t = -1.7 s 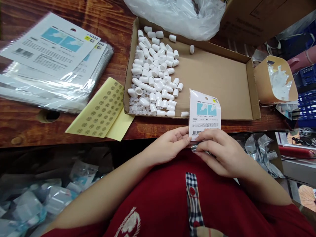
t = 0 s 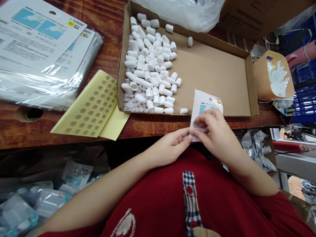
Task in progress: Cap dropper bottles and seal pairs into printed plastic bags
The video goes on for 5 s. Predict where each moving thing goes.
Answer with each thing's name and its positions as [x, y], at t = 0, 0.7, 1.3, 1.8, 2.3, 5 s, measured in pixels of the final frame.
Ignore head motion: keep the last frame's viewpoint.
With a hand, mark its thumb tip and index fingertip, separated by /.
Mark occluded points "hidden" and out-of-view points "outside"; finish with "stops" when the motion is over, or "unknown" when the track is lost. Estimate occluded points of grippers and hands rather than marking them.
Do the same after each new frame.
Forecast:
printed plastic packaging bag: [205, 110] [202, 114] [198, 115] [193, 120] [190, 125] hidden
left hand: [199, 138]/[207, 134] [194, 136]/[197, 128] [203, 140]/[199, 134] [195, 143]/[195, 144] [198, 147]/[194, 142] [7, 68]/[9, 53]
right hand: [194, 129]/[194, 124] [216, 141]/[217, 137] [220, 135]/[220, 134] [218, 134]/[213, 137] [212, 142]/[208, 142] outside

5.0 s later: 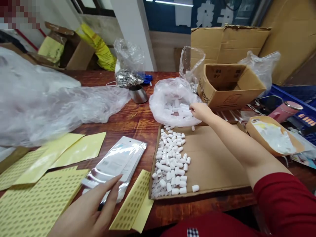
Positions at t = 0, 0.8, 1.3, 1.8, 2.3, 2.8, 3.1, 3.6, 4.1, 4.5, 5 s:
folded yellow sticker sheet: [134, 204] [110, 226] outside [192, 229] [194, 227] [192, 229] [193, 232] [191, 232] [191, 234] outside outside
left hand: [116, 192]/[117, 180] outside [123, 232]/[130, 216] [182, 214]/[185, 204] [184, 212]/[189, 204] [184, 214]/[189, 208] [182, 212]/[189, 210] [181, 209]/[184, 204] [178, 210]/[181, 208] [177, 217]/[185, 213] [175, 213]/[179, 230]
right hand: [192, 111]/[190, 112] [128, 206]/[117, 198] [164, 210]/[156, 203] [205, 210]/[199, 199] [206, 204]/[199, 202] [206, 205]/[199, 203] [205, 207]/[201, 193] [205, 212]/[203, 182] [210, 208]/[209, 186] [215, 209]/[214, 188] [214, 206]/[216, 187]

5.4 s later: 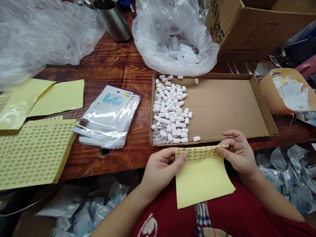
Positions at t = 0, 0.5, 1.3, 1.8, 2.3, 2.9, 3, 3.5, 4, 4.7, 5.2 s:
folded yellow sticker sheet: [202, 174] [203, 173] [203, 177] [194, 183] [191, 184] [183, 184] [174, 171] [151, 158] [134, 148] [125, 160] [126, 157]
left hand: [189, 154]/[189, 159] [195, 157]/[198, 156] [185, 166]/[193, 166] [184, 164]/[183, 177] [183, 167]/[188, 174] [174, 167]/[182, 167] [151, 163]/[156, 158] unknown
right hand: [218, 149]/[224, 135] [219, 148]/[224, 135] [213, 155]/[216, 140] [191, 162]/[183, 160] [185, 165]/[180, 164] [187, 175]/[185, 177] [198, 165]/[197, 168] [185, 148]/[183, 148] [178, 153]/[177, 155] [178, 146]/[172, 148] [180, 143]/[170, 147]

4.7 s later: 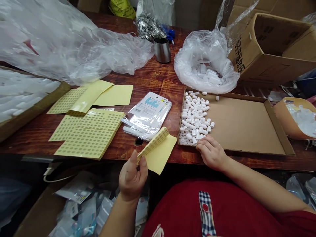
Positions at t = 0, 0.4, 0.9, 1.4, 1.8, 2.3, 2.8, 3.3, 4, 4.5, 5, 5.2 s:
folded yellow sticker sheet: [158, 150] [158, 148] [167, 146] stops
translucent dropper bottle: hidden hidden hidden hidden hidden hidden [204, 158] [210, 158] [212, 158] [208, 161] [209, 141] [224, 131]
left hand: [144, 158]/[135, 151] [143, 155]/[141, 149] [155, 153]/[144, 142] unknown
right hand: [201, 147]/[195, 149] [206, 143]/[197, 145] [199, 146]/[199, 148] [218, 137]/[218, 139] [236, 132]/[236, 133] [239, 127]/[240, 128] [219, 153]/[220, 154] [221, 158]/[221, 159] [220, 155]/[218, 151] [210, 168]/[206, 156] [207, 150]/[202, 138] [220, 135]/[219, 128]

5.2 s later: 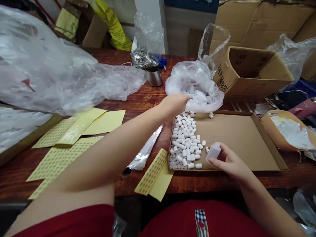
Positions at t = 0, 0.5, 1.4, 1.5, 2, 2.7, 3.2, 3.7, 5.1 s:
translucent dropper bottle: [213, 153] [227, 153] [185, 184] [184, 185] [186, 186] [188, 185] [190, 193] [192, 187] [197, 184]
translucent dropper bottle: hidden hidden [173, 188] [172, 190] [177, 194] [178, 192] [180, 200] [186, 192] [188, 188]
left hand: [187, 102]/[189, 103] [208, 100]/[207, 95] [190, 194]/[189, 182] [187, 195]/[187, 183] [187, 195]/[190, 181] [188, 192]/[191, 177] [191, 199]/[194, 184] [197, 193]/[200, 181] [199, 191]/[199, 180]
right hand: [209, 160]/[209, 150] [227, 156]/[229, 142] [180, 123]/[180, 125] [172, 119]/[174, 120] [175, 123]/[174, 118] [178, 143]/[175, 143] [190, 153]/[190, 153] [195, 191]/[189, 189] [192, 159]/[192, 161]

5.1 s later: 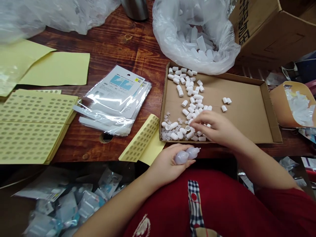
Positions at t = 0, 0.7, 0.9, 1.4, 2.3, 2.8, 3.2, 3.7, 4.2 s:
white bottle cap: hidden hidden hidden [163, 124] [163, 124] [163, 124] [164, 122] [199, 151] [201, 155]
left hand: [194, 161]/[194, 150] [193, 161]/[193, 150] [194, 162]/[193, 151] [195, 161]/[195, 153] [195, 157]/[195, 152] [195, 163]/[194, 153] [195, 162]/[194, 150] [197, 163]/[195, 152] [197, 166]/[196, 156]
right hand: [190, 129]/[188, 131] [174, 117]/[168, 118] [171, 117]/[169, 117] [193, 155]/[184, 158] [194, 151]/[193, 152] [166, 123]/[166, 120] [165, 122]/[166, 121] [204, 153]/[198, 152] [202, 156]/[202, 155]

